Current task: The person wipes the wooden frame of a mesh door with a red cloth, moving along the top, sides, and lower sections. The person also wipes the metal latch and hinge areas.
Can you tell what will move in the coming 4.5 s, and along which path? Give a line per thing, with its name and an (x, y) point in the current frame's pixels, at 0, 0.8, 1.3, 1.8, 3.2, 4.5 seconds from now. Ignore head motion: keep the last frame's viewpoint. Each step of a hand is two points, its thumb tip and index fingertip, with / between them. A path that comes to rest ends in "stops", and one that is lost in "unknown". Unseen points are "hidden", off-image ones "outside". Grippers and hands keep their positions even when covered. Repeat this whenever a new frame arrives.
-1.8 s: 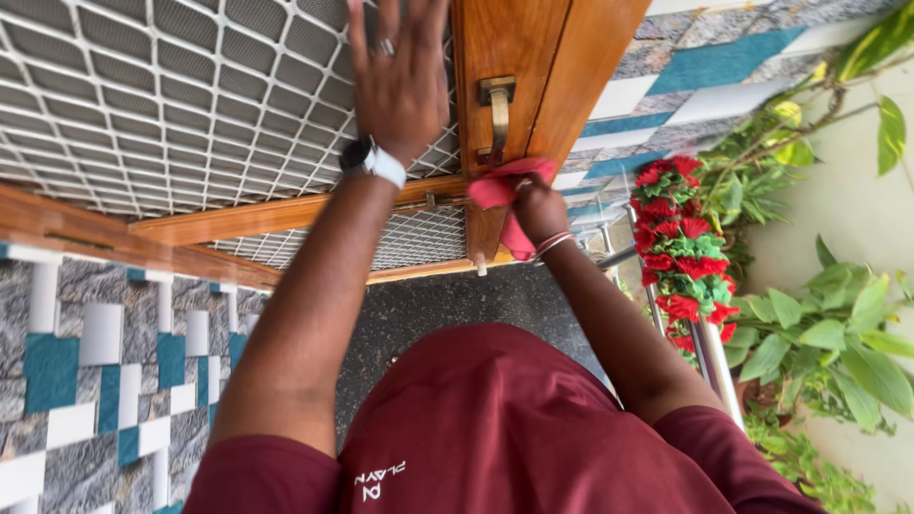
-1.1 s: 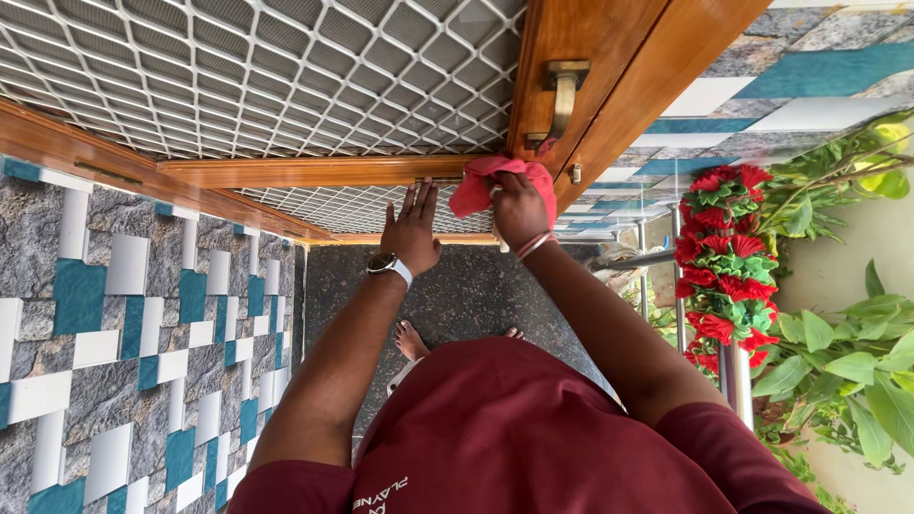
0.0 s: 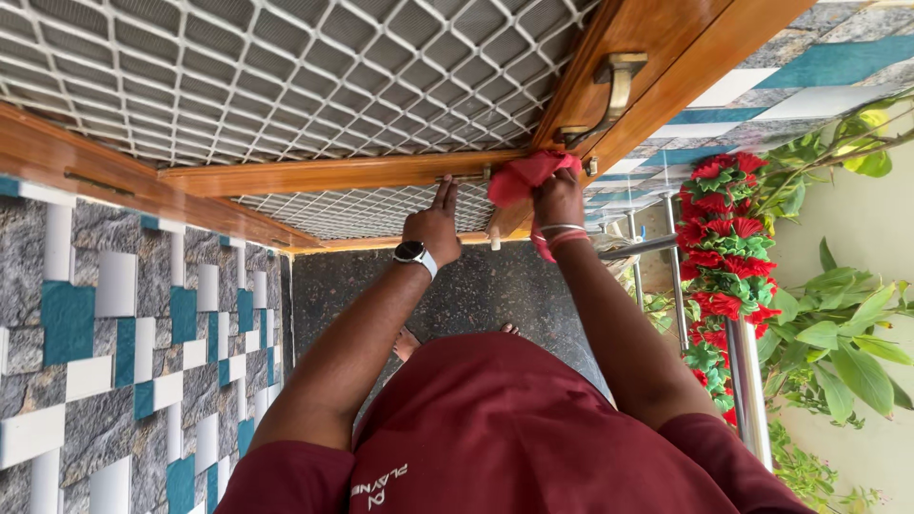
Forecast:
red cloth: (526, 178) (402, 187) (476, 166) (408, 180) (317, 172) (337, 236)
left hand: (447, 238)/(451, 178) (338, 217)/(312, 164) (338, 225)/(315, 163) (335, 215)/(312, 160) (309, 222)/(310, 175) (336, 221)/(339, 186)
right hand: (537, 189)/(539, 183) (410, 189)/(409, 186) (489, 180)/(483, 169) (433, 185)/(435, 180) (332, 185)/(326, 180) (359, 210)/(356, 204)

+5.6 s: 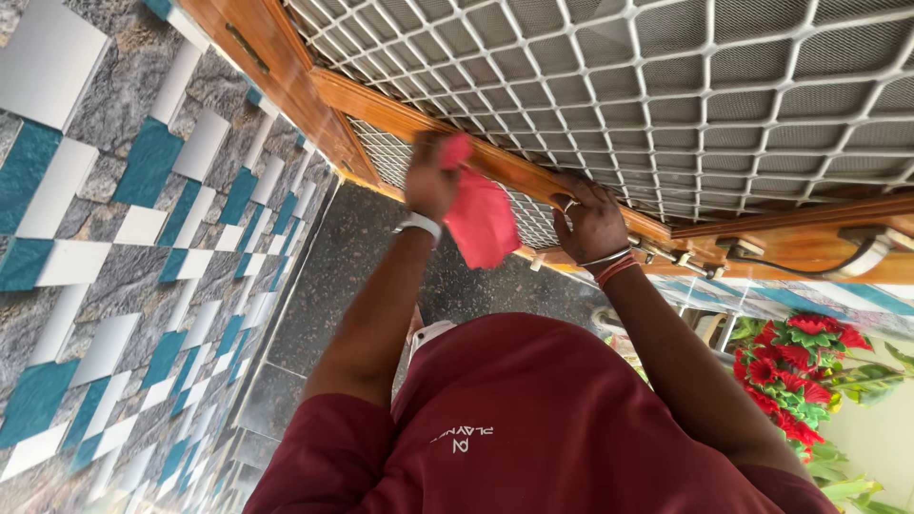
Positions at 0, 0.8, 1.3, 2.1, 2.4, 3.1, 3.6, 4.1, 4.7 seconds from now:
red cloth: (476, 211) (483, 215) (446, 146) (417, 142) (407, 176) (458, 185) (337, 118) (410, 152) (476, 172)
left hand: (450, 162)/(442, 130) (489, 166)/(479, 145) (460, 145)/(448, 126) (424, 138)/(412, 124) (374, 111)/(372, 91) (436, 132)/(423, 115) (392, 104)/(388, 98) (371, 94)/(356, 83) (476, 145)/(462, 126)
right hand: (558, 211)/(555, 199) (535, 231)/(544, 214) (538, 239)/(545, 222) (530, 236)/(540, 218) (527, 239)/(537, 221) (491, 212)/(497, 170) (490, 216)/(490, 151) (504, 207)/(490, 153) (502, 209)/(491, 154)

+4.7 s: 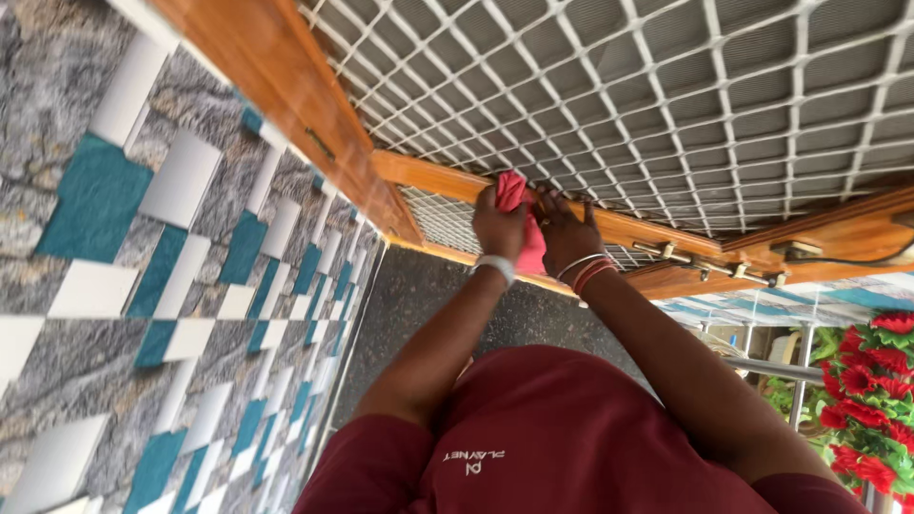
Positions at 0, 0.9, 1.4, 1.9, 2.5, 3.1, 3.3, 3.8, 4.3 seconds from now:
red cloth: (523, 221) (508, 215) (391, 210) (409, 205) (481, 210) (502, 226) (468, 212) (488, 219) (437, 222)
left hand: (520, 198)/(505, 184) (435, 173)/(414, 167) (430, 191)/(412, 175) (347, 180)/(353, 161) (396, 164)/(394, 168) (428, 180)/(451, 186) (359, 166)/(386, 165) (434, 190)/(469, 188) (351, 152)/(383, 150)

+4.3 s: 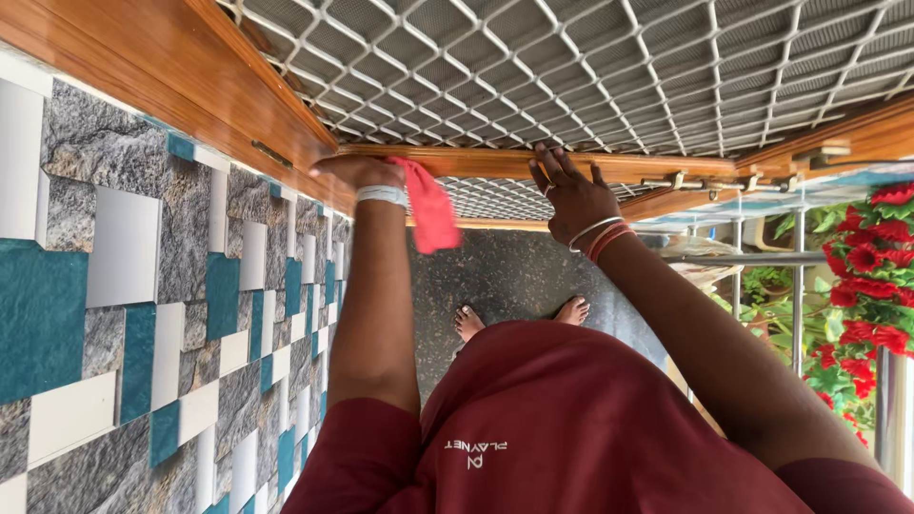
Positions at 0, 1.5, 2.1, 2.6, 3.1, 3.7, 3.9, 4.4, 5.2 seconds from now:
red cloth: (427, 204) (574, 204) (510, 194) (500, 182) (596, 182) (619, 185) (522, 180) (647, 197) (660, 204)
left hand: (310, 151)/(343, 136) (511, 179)/(501, 163) (476, 196)/(505, 154) (482, 197)/(497, 158) (477, 195)/(490, 163) (479, 205)/(490, 181) (481, 206)/(494, 175) (487, 219)/(499, 187) (526, 218)/(507, 187)
right hand: (562, 214)/(533, 160) (580, 196)/(582, 195) (522, 167)/(510, 165) (519, 157)/(499, 160) (602, 153)/(580, 145) (633, 164)/(619, 164) (530, 146)/(519, 154) (660, 177)/(658, 172) (673, 192)/(672, 190)

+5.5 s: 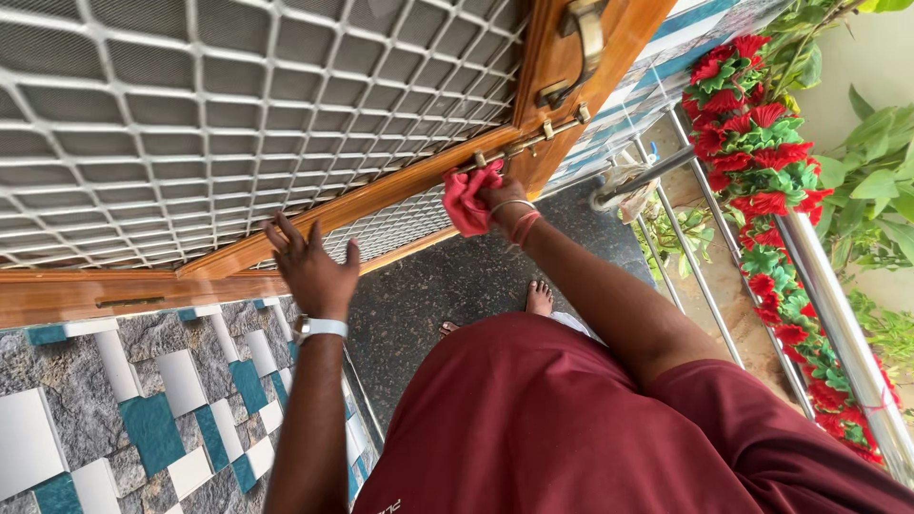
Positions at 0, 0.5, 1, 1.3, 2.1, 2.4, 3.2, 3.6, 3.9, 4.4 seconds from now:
red cloth: (470, 196) (508, 178) (564, 161) (540, 166) (564, 155) (546, 172) (531, 144) (520, 136) (509, 141) (513, 141)
left hand: (352, 241)/(319, 222) (470, 191)/(463, 166) (462, 179)/(461, 175) (458, 177)/(458, 185) (457, 177)/(457, 185) (485, 169)/(475, 182) (582, 79)/(562, 91) (461, 183)/(445, 164) (431, 215)/(402, 169) (420, 232)/(397, 183)
right hand: (477, 187)/(480, 180) (519, 161)/(513, 160) (576, 153)/(578, 152) (550, 143)/(556, 139) (568, 134)/(564, 137) (562, 147)/(556, 148) (539, 148)/(543, 147) (528, 165)/(513, 141) (493, 163)/(498, 119) (500, 174)/(501, 158)

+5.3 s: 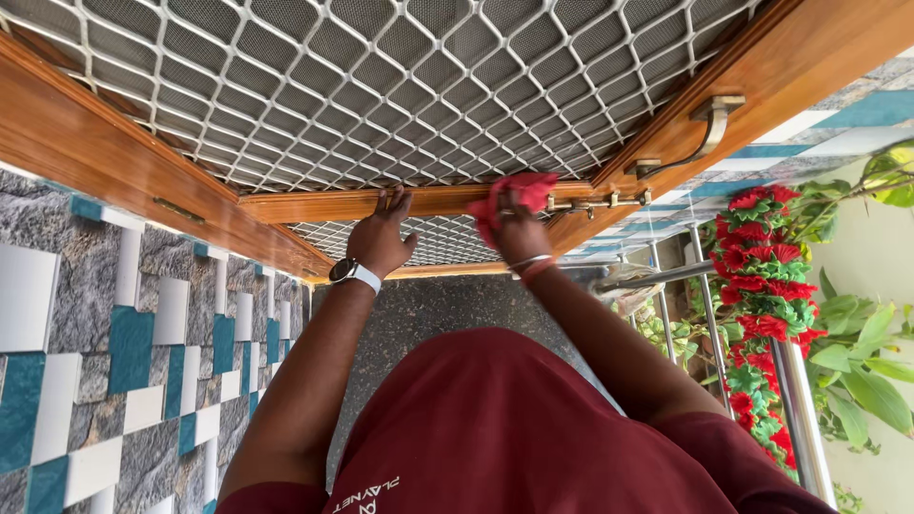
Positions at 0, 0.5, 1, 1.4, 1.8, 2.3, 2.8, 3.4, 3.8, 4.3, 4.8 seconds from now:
red cloth: (511, 200) (515, 201) (457, 200) (514, 199) (605, 178) (751, 124) outside (710, 198) (860, 115) (886, 195) outside
wooden door with white mesh: (417, 201) (417, 201) (417, 201) (417, 201) (417, 201) (417, 201) (417, 201) (417, 201) (417, 201) (424, 222) (430, 278)
left hand: (415, 237)/(409, 191) (411, 239)/(407, 192) (405, 238)/(405, 191) (416, 233)/(407, 187) (440, 225)/(419, 191) (643, 209)/(631, 180) (741, 113)/(717, 141) (725, 118)/(696, 158) (705, 111)/(679, 125) (753, 166)/(709, 186) (770, 324)/(711, 334)
right hand: (484, 223)/(502, 190) (508, 217)/(504, 195) (465, 226)/(458, 219) (500, 211)/(513, 187) (618, 189)/(632, 157) (773, 137)/(787, 110) outside (740, 196)/(729, 179) (907, 120)/outside outside outside

